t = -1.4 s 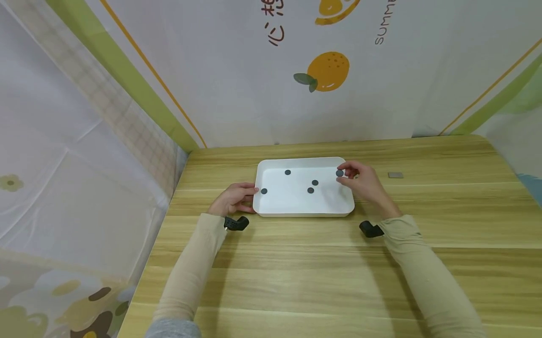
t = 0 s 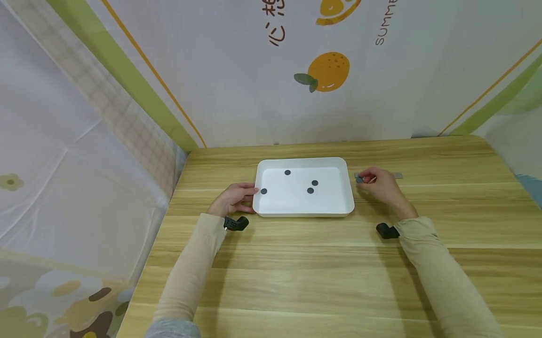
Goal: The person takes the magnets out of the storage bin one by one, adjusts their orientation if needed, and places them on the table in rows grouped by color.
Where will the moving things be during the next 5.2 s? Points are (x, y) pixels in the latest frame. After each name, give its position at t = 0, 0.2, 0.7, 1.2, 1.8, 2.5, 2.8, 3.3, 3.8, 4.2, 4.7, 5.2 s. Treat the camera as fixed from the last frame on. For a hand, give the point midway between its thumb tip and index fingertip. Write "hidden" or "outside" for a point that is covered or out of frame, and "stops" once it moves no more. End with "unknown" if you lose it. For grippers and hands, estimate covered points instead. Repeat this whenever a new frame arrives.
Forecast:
right hand: (355, 181) (354, 182) (351, 183) (350, 184) (350, 185) (350, 185) (350, 184) (348, 166) (322, 171) (308, 187) (306, 191) (306, 192)

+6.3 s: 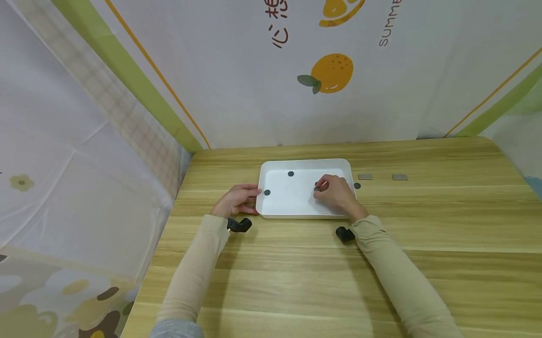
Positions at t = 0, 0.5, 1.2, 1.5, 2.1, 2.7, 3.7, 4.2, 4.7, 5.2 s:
dark round magnet: (317, 190) (318, 188) (318, 188) (318, 188) (320, 186) (327, 184) (355, 177) (367, 178) (372, 183) (371, 185)
right hand: (313, 191) (312, 190) (312, 191) (312, 191) (314, 188) (321, 186) (350, 177) (362, 179) (367, 183) (365, 185)

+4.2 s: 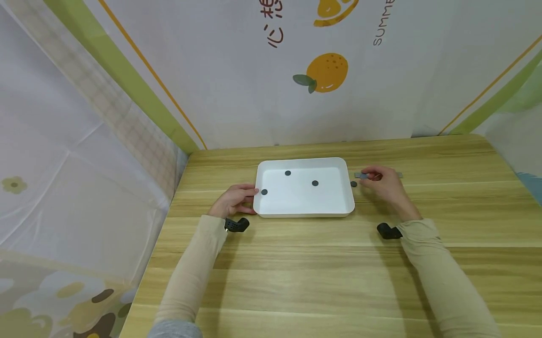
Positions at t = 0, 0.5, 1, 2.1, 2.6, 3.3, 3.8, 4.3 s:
right hand: (358, 177) (363, 181) (361, 184) (362, 184) (361, 184) (337, 170) (311, 177) (310, 181)

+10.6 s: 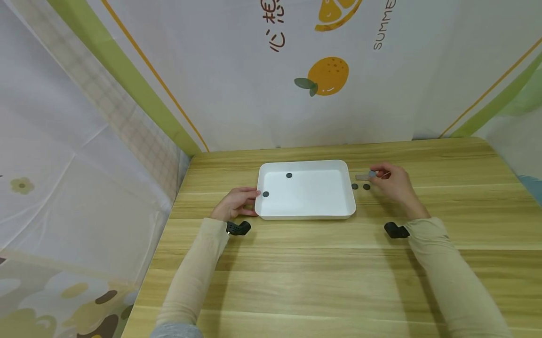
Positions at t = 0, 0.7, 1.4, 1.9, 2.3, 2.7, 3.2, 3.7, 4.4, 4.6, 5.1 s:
dark round magnet: (372, 175) (379, 182) (378, 186) (378, 186) (378, 186) (378, 186) (378, 186) hidden hidden hidden (377, 187)
right hand: (367, 173) (375, 182) (373, 186) (373, 187) (373, 187) (374, 187) (374, 186) (373, 180) (357, 171) (350, 169) (317, 177)

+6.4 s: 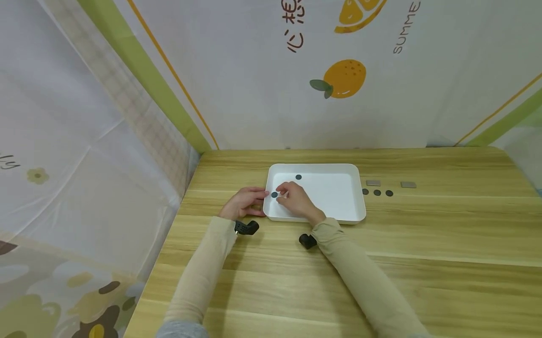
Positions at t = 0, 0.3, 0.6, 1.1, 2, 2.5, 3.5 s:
dark round magnet: (274, 195) (274, 195) (274, 195) (275, 197) (279, 202) (281, 198) (293, 196)
right hand: (273, 196) (271, 196) (270, 197) (270, 198) (276, 207) (276, 202) (287, 198)

